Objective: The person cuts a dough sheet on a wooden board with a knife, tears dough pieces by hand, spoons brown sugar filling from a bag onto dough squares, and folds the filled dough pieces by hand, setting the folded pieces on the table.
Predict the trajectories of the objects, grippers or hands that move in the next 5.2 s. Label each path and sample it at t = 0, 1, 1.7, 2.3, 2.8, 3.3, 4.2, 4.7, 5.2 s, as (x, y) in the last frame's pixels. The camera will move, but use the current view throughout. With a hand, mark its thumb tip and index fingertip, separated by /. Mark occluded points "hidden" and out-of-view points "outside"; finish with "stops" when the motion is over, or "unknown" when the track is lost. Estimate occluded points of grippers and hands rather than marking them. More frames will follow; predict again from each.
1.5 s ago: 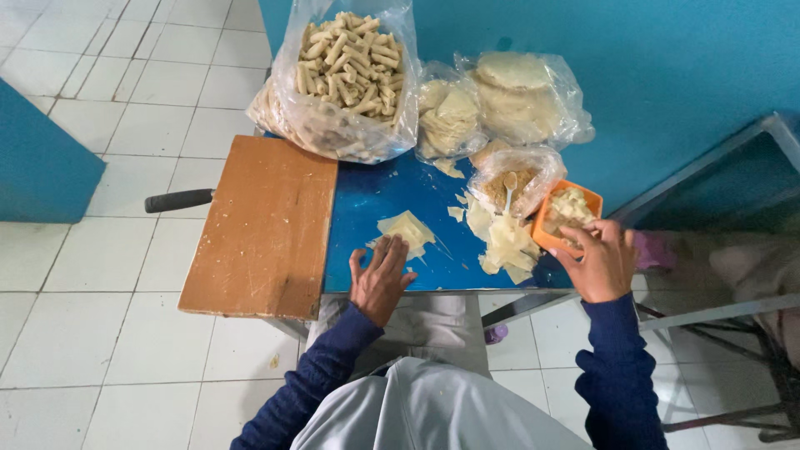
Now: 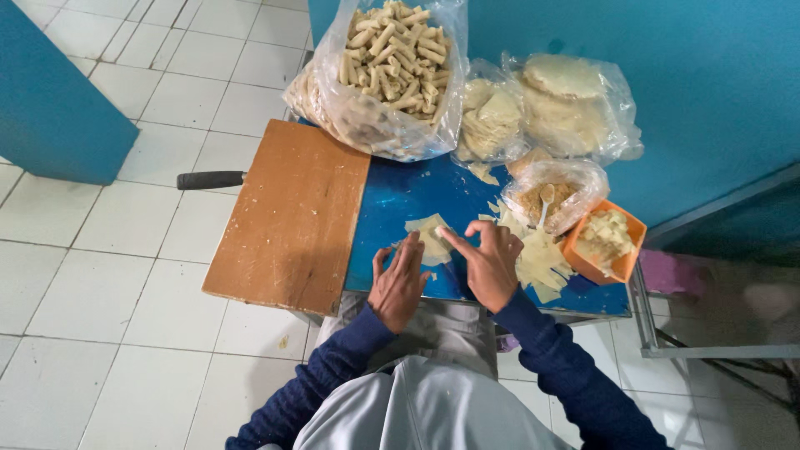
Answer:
orange plastic tub of paste: (605, 241) (605, 241) (605, 241) (605, 241) (605, 241) (605, 241) (612, 235) (614, 250) (622, 253)
right hand: (476, 257)/(447, 231) (477, 235)/(445, 209) (514, 220)/(487, 192) (555, 221)/(568, 208) (573, 165)/(599, 145) (612, 172)/(624, 140) (570, 262)/(583, 240) (605, 283)/(617, 267) (540, 227)/(559, 210)

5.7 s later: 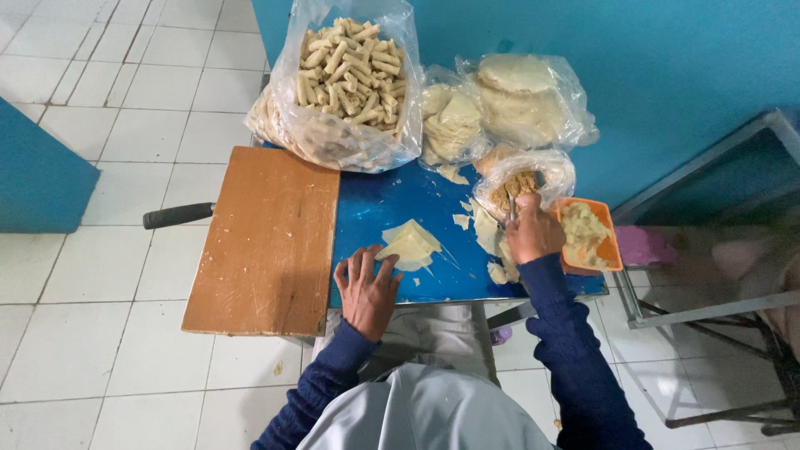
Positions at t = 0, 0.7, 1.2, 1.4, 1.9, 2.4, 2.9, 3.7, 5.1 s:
small white plastic spoon: (512, 205) (520, 202) (526, 198) (522, 208) (524, 212) (448, 238) (418, 256) (516, 210) (515, 209)
left hand: (400, 277)/(395, 257) (401, 279)/(397, 259) (396, 271)/(384, 253) (397, 269)/(381, 257) (396, 267)/(382, 256) (390, 266)/(377, 254) (380, 259)/(379, 249) (386, 255)/(382, 248) (391, 253)/(396, 250)
right hand: (513, 220)/(526, 200) (525, 225)/(529, 214) (533, 218)/(540, 209) (532, 218)/(536, 215) (534, 222)/(535, 217) (478, 254)/(475, 246) (452, 271)/(442, 259) (514, 221)/(514, 198) (430, 265)/(432, 255)

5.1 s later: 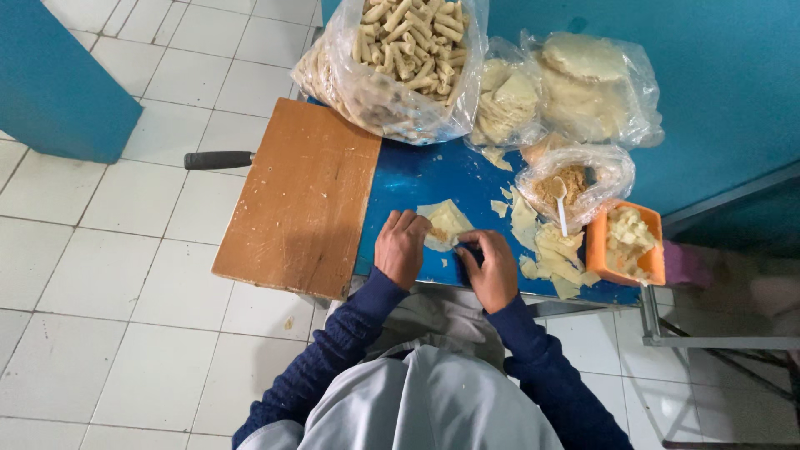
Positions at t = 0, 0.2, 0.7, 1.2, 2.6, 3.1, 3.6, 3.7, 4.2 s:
left hand: (422, 231)/(427, 229) (428, 229)/(431, 226) (434, 241)/(436, 230) (435, 238)/(435, 230) (431, 231)/(429, 211) (431, 234)/(423, 203) (432, 227)/(427, 207) (434, 222)/(425, 200) (430, 214)/(429, 207)
right hand: (460, 249)/(464, 239) (455, 249)/(453, 233) (453, 233)/(457, 231) (445, 236)/(447, 230) (458, 241)/(447, 218) (449, 221)/(442, 188) (522, 108)/(521, 75) (542, 102)/(542, 70) (557, 218)/(572, 207)

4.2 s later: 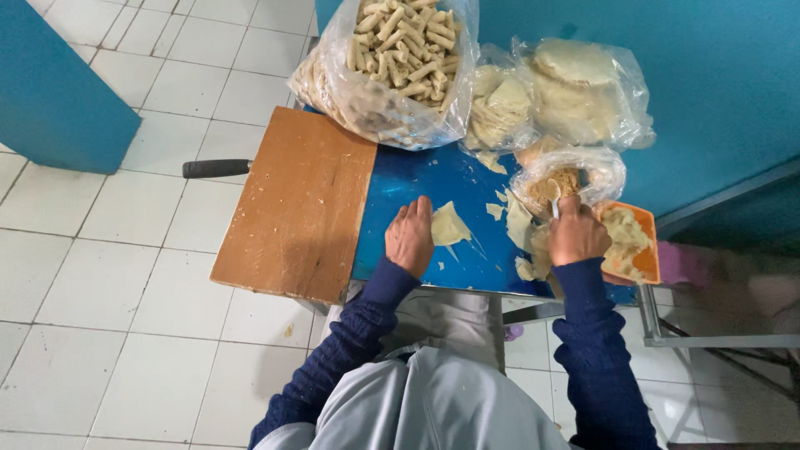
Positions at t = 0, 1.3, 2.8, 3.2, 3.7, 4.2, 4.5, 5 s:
small white plastic spoon: (555, 200) (494, 225) (553, 206) stops
left hand: (426, 218)/(425, 211) (430, 251)/(413, 224) (426, 251)/(427, 231) (433, 255)/(434, 229) (441, 264)/(442, 230) (437, 237)/(440, 236) stops
right hand: (552, 221)/(566, 209) (513, 243)/(507, 228) (485, 250)/(484, 239) (464, 251)/(469, 246) (456, 253)/(456, 242) (454, 237)/(457, 235) (450, 241)/(450, 236) (445, 241)/(447, 234)

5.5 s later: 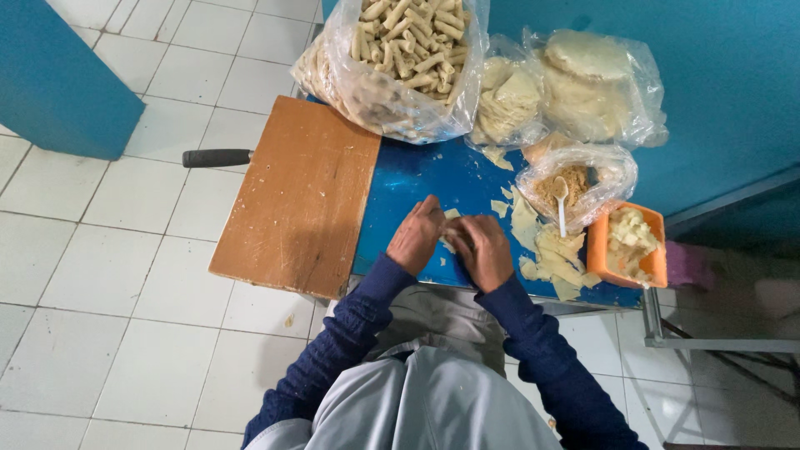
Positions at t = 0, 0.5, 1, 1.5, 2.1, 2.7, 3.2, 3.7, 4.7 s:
left hand: (438, 227)/(439, 224) (431, 225)/(432, 224) (403, 226)/(407, 216) (412, 230)/(414, 224) (431, 232)/(424, 226) (427, 233)/(427, 221) (434, 227)/(435, 226) (434, 231)/(437, 228) (440, 231)/(443, 222)
right hand: (449, 235)/(451, 226) (449, 235)/(448, 227) (449, 239)/(439, 227) (448, 237)/(438, 225) (459, 253)/(441, 226) (459, 257)/(443, 227) (459, 259)/(444, 229) (454, 245)/(448, 233) (457, 232)/(454, 223)

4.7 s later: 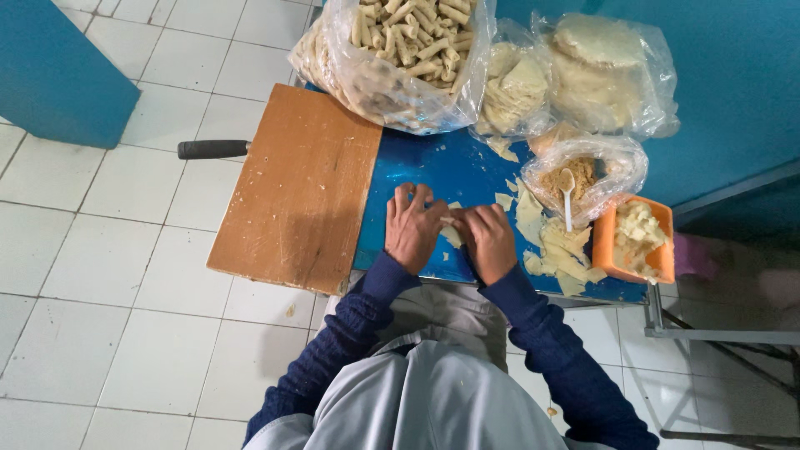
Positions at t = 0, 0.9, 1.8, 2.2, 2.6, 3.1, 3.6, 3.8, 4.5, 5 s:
small white plastic spoon: (568, 198) (568, 198) (579, 189) (568, 203) (566, 199) (471, 232) (490, 234) (566, 204) (576, 188) (576, 188)
thin pale dough square: (452, 235) (452, 235) (469, 227) (462, 230) stops
left hand: (442, 223)/(446, 213) (438, 219)/(431, 210) (455, 224)/(453, 204) (440, 229)/(442, 209) (434, 232)/(434, 208) (433, 232)/(432, 209) (445, 233)/(441, 211) (450, 249)/(446, 219) (453, 251)/(451, 223) (455, 255)/(453, 223)
right hand: (459, 224)/(456, 214) (460, 201)/(457, 172) (574, 211)/(580, 197) (575, 210)/(573, 199) (575, 216)/(574, 200) (497, 248)/(484, 232) (525, 256)/(507, 238) (581, 231)/(575, 207) (487, 237)/(483, 231) (474, 245)/(466, 230)

